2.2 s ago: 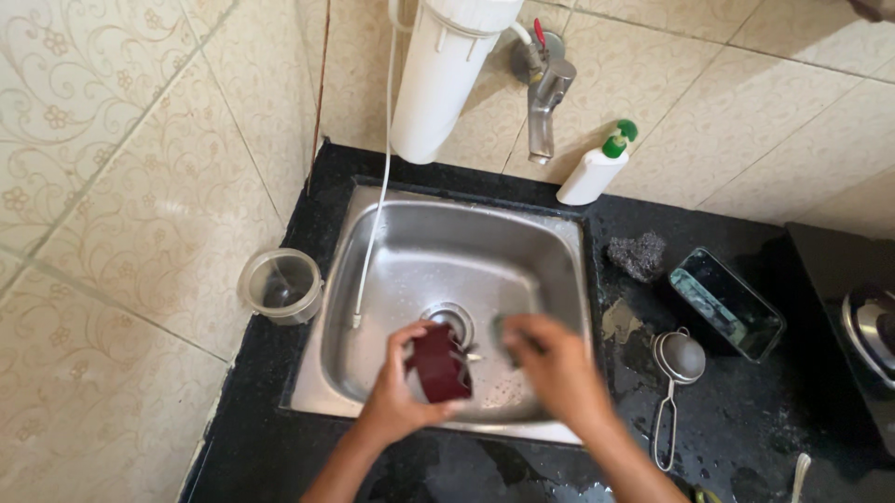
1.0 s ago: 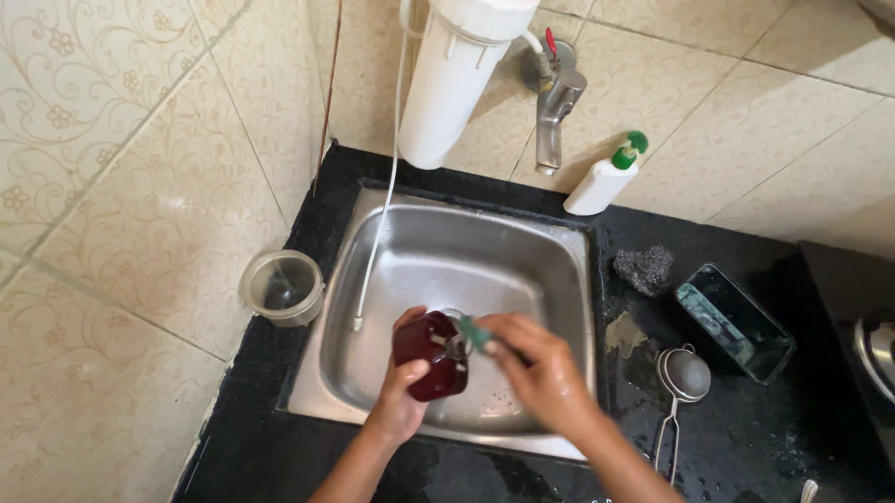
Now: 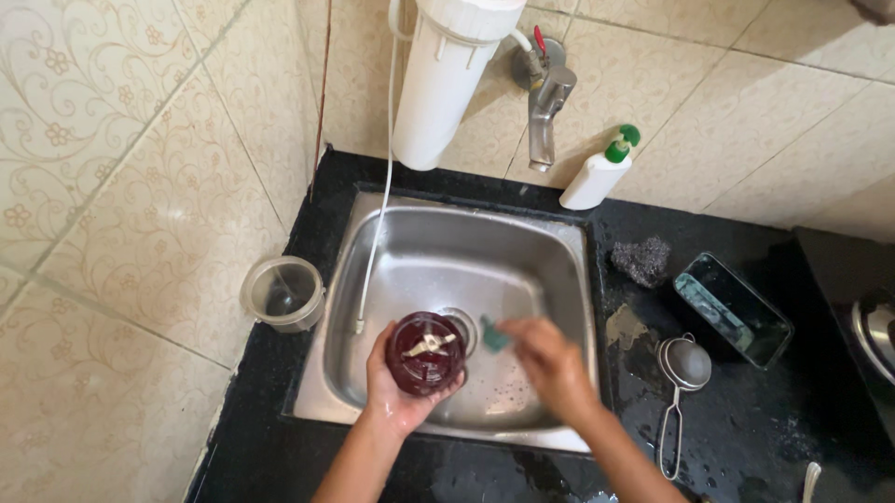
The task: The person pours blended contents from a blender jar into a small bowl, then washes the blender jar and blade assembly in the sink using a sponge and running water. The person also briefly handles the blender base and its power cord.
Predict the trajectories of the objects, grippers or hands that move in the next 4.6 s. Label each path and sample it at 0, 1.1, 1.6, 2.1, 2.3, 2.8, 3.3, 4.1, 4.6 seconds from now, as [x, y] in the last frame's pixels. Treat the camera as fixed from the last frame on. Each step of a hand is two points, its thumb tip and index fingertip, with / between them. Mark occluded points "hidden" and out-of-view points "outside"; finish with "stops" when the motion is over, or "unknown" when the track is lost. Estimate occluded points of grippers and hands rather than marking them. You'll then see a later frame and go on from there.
maroon blender blade assembly: [425, 352] [428, 315] [447, 348] [431, 299] [431, 317] [438, 358] [447, 332] [439, 319] [441, 338]
green scrub sponge: [494, 334] [440, 341] [471, 312] [436, 336] [446, 337] [452, 370] [477, 322] [472, 349] [504, 294]
left hand: [389, 330]/[434, 328] [396, 297]/[418, 277] [429, 299]/[468, 318] [397, 283]/[427, 289] [396, 301]/[425, 299] [433, 315]/[456, 343] [426, 300]/[456, 307] [438, 338]/[432, 285] [411, 294]/[452, 304]
right hand: [501, 342]/[489, 325] [446, 352]/[440, 331] [482, 326]/[473, 302] [435, 370]/[449, 316] [454, 356]/[449, 325] [474, 378]/[449, 359] [472, 308]/[472, 316] [481, 329]/[464, 328] [493, 301]/[481, 278]

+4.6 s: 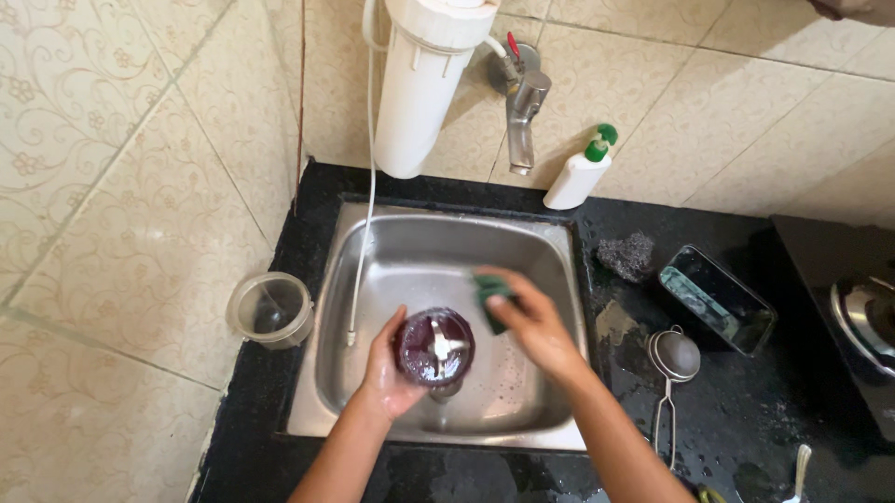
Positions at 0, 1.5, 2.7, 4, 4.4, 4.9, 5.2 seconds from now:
maroon blender blade assembly: [434, 347] [443, 328] [290, 452] [282, 460] stops
green scrub sponge: [494, 299] [466, 292] [376, 311] hidden hidden [428, 307] [463, 310]
clear plastic blender jar: [271, 310] [271, 310] [271, 310] [436, 294] [445, 304] [438, 302] [453, 301]
left hand: [401, 304]/[443, 311] [411, 274]/[426, 314] [250, 425]/[254, 422] [409, 258]/[410, 256] [427, 264]/[426, 267] [396, 275]/[408, 265] [412, 276]/[429, 262]
right hand: [483, 307]/[470, 284] [467, 271]/[455, 291] [378, 285]/[362, 287] [409, 295]/[405, 277] [416, 314]/[415, 283] [426, 342]/[419, 307] [463, 279]/[457, 279]

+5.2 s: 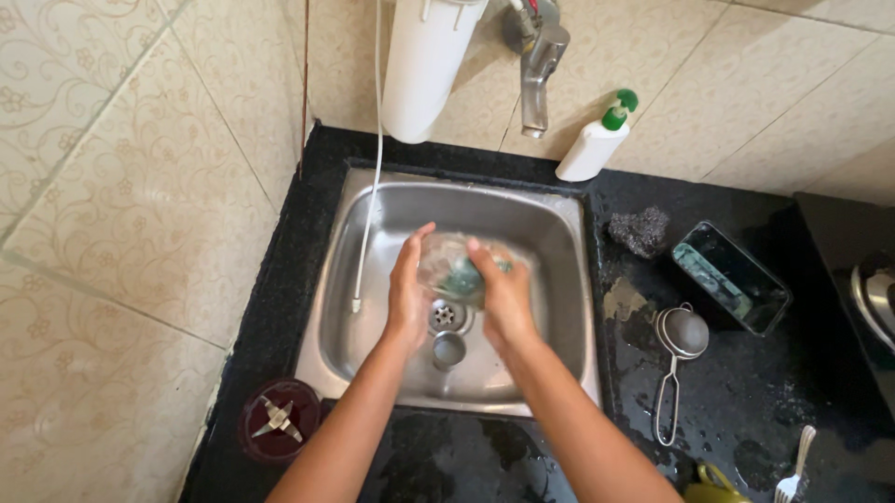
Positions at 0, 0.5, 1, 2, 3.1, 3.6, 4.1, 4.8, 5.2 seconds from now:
green scrub sponge: [466, 278] [455, 299] [460, 296] [469, 290] hidden hidden hidden [449, 262] [490, 282]
clear plastic blender jar: [454, 267] [457, 275] [458, 294] [468, 286] [479, 278] [456, 268] [454, 245] [463, 265] [474, 279]
left hand: [414, 242]/[433, 229] [419, 240]/[434, 237] [439, 257]/[441, 258] [462, 265]/[454, 250] [470, 314]/[484, 247] [425, 227]/[448, 238] [423, 225]/[440, 228] [425, 238]/[443, 233] [464, 327]/[462, 267]
right hand: [466, 246]/[461, 246] [451, 284]/[436, 267] [436, 328]/[437, 283] [477, 255]/[467, 269] [488, 243]/[472, 279] [447, 295]/[454, 282] [453, 260]/[441, 247] [458, 284]/[438, 261] [476, 247]/[482, 258]

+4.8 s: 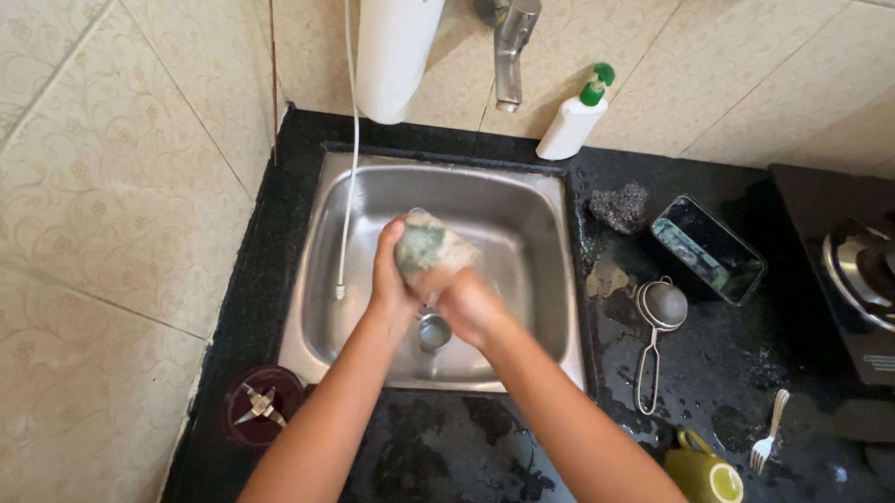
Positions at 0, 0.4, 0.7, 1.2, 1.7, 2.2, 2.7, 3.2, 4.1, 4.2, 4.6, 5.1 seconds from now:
green scrub sponge: [420, 249] [463, 267] [445, 278] [496, 264] [556, 248] [611, 279] [582, 258] stops
clear plastic blender jar: [434, 251] [443, 266] [454, 271] [445, 273] [426, 238] [408, 225] [431, 219] [444, 220] [445, 225] [441, 221] [461, 195] [472, 216]
left hand: [397, 226]/[415, 220] [439, 314]/[437, 254] [455, 319]/[448, 260] [442, 316]/[451, 233] [439, 275]/[403, 205] [376, 196]/[418, 202] [403, 189]/[439, 195] [425, 192]/[455, 207] [470, 228]/[453, 205] [471, 227]/[434, 193] [482, 225]/[445, 179] [453, 191]/[473, 207]
right hand: [431, 271]/[410, 249] [448, 233]/[455, 245] [424, 235]/[430, 254] [413, 301]/[419, 282] [538, 224]/[533, 229] [623, 263]/[620, 256] [622, 141]/[602, 119] [475, 177]/[475, 176] [441, 181]/[442, 178] [439, 199]/[450, 207] [473, 222]/[468, 214] [659, 395]/[654, 370]

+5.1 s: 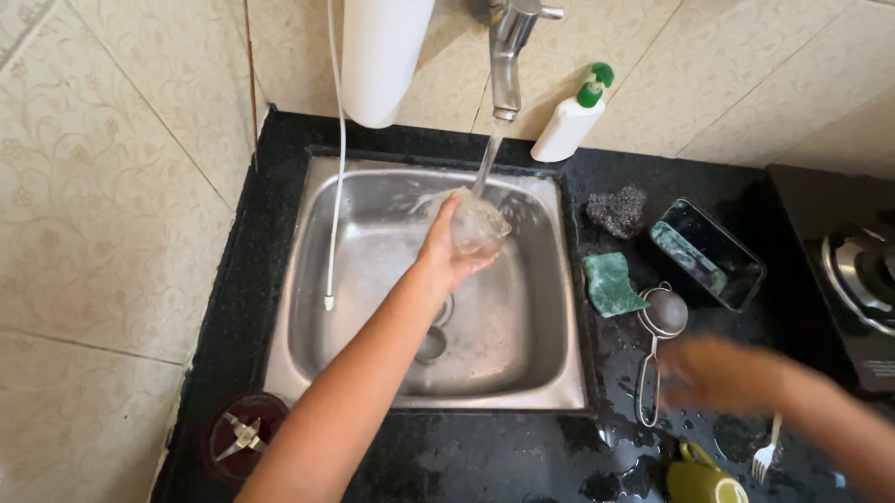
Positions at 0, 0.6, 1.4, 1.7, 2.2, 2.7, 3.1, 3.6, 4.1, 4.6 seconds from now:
clear plastic blender jar: [473, 221] [460, 229] [440, 215] [435, 221] [443, 210] [438, 216] [466, 233] [445, 222] [456, 228] [472, 230]
yellow-green mug: [705, 479] [712, 374] [711, 364] stops
left hand: [454, 195]/[473, 211] [487, 218]/[441, 219] [393, 190]/[435, 197] [403, 199]/[413, 193] [399, 203]/[421, 221] [404, 204]/[426, 208] [432, 197]/[486, 219] [426, 202]/[443, 213] [464, 211]/[468, 214] [457, 216]/[483, 207]
right hand: [664, 403]/[657, 376] [703, 395]/[708, 350] [451, 250]/[456, 238] [415, 223]/[406, 224] [445, 240]/[435, 225] [429, 241]/[427, 240] [435, 167]/[459, 189] [470, 252]/[448, 238] [470, 252]/[453, 242] [441, 265]/[439, 255]

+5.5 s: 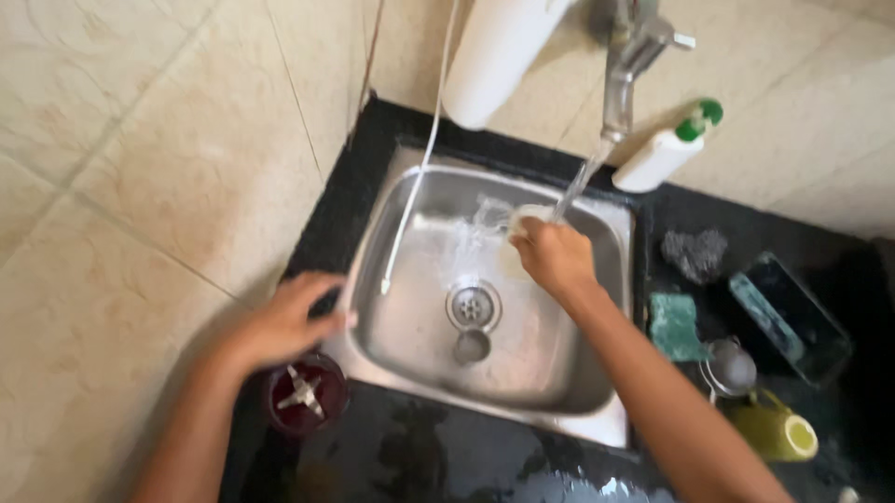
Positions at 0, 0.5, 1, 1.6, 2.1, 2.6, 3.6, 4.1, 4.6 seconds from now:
maroon blender blade assembly: [306, 393] [310, 402] [507, 283] [521, 265] [517, 286] [525, 276] [512, 279] [531, 232] [534, 234]
clear plastic blender jar: [529, 240] [530, 228] [553, 272] [711, 394] outside outside outside outside outside
chrome tap handle: [654, 39] [654, 39] [654, 39] [654, 39] [654, 39] [654, 39] [654, 39] [654, 39] [654, 81]
left hand: [352, 318]/[341, 278] [332, 436]/[296, 360] [508, 315]/[506, 254] [500, 235]/[523, 263] [527, 299]/[492, 247] [538, 289]/[498, 237] [504, 290]/[498, 282] [498, 236]/[498, 236] [675, 98]/[677, 46]
right hand: [514, 242]/[521, 229] [523, 245]/[522, 229] [569, 229]/[535, 246] [751, 353]/[660, 350] outside/[704, 469] outside/[659, 481] [508, 259]/[505, 248] [518, 243]/[542, 218] [526, 244]/[528, 215]

